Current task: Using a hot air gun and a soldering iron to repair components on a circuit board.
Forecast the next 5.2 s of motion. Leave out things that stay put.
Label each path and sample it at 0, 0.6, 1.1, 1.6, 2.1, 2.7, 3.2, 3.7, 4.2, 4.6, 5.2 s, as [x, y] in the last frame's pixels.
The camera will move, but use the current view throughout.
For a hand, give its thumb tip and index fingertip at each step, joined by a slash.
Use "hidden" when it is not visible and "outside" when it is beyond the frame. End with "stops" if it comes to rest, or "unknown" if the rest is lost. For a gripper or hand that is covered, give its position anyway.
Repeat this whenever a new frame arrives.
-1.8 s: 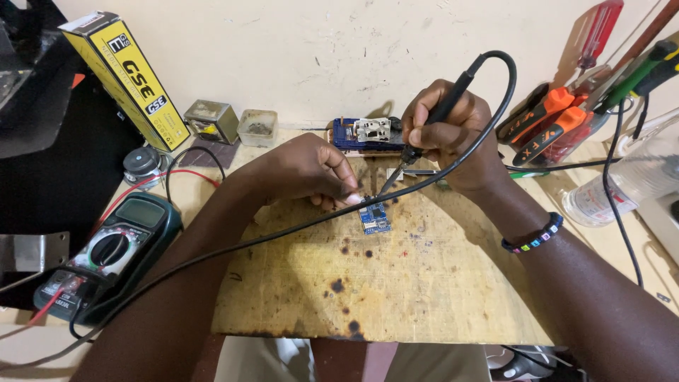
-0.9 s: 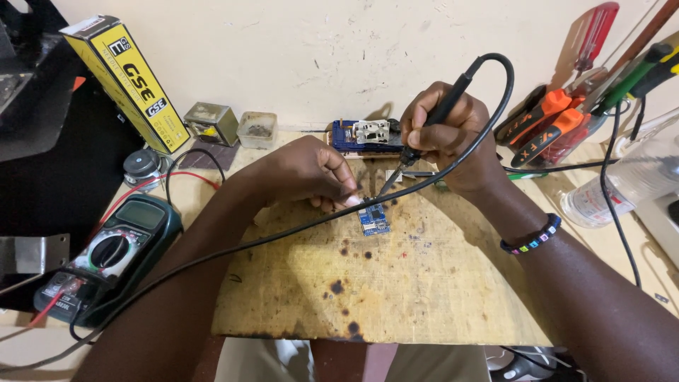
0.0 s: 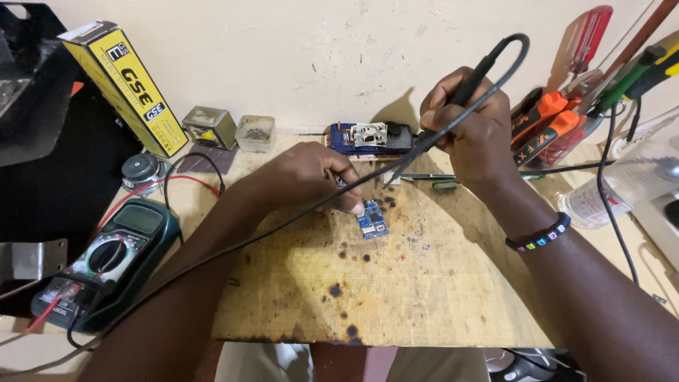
black soldering iron: [446, 115] [430, 122] [415, 29] [218, 94] [316, 29] [428, 119] [428, 121] [428, 120] [424, 123] [422, 126] [416, 130]
small blue circuit board: [371, 221] [357, 207] stops
left hand: [361, 207]/[354, 202] [340, 194]/[347, 189] [344, 176]/[345, 178] [345, 188]/[337, 196] [338, 184]/[343, 195] [337, 175]/[353, 168] [337, 184]/[342, 177] [330, 188]/[336, 182] [336, 202]/[344, 196] stops
right hand: [427, 117]/[435, 113] [409, 130]/[413, 114] [380, 38]/[390, 42] [202, 103]/[211, 107] [286, 40]/[298, 42] [412, 119]/[422, 104] [411, 122]/[420, 111] [414, 122]/[421, 111] [409, 126]/[419, 114] [407, 129]/[415, 117] [398, 134]/[405, 123]

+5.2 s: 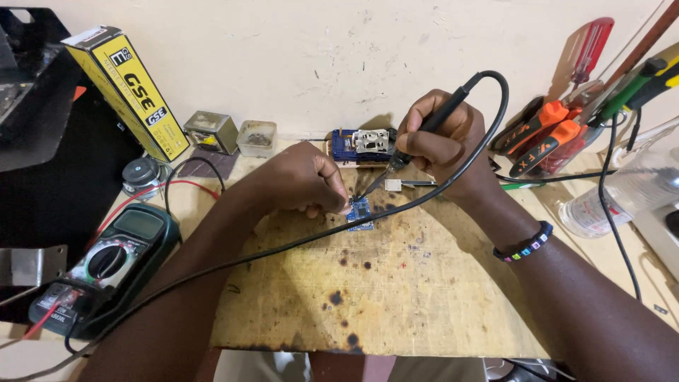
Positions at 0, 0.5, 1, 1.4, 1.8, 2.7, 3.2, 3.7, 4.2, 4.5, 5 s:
black soldering iron: [418, 138] [414, 138] [413, 138] [412, 140] [413, 141] [437, 122] [428, 132] [423, 136] [418, 141] [417, 142] [411, 150]
left hand: [340, 209]/[349, 202] [340, 208]/[348, 202] [342, 208]/[347, 202] [345, 208]/[348, 203] [342, 207]/[345, 203] [353, 195]/[356, 194] [341, 204]/[345, 204] stops
right hand: [400, 141]/[407, 130] [397, 141]/[404, 130] [397, 138]/[402, 128] [395, 142]/[398, 131] [395, 142]/[401, 132] [423, 119]/[428, 112] [411, 137]/[418, 123] [404, 142]/[414, 129] [397, 145]/[404, 134] [396, 148]/[402, 138] [388, 157]/[397, 149]

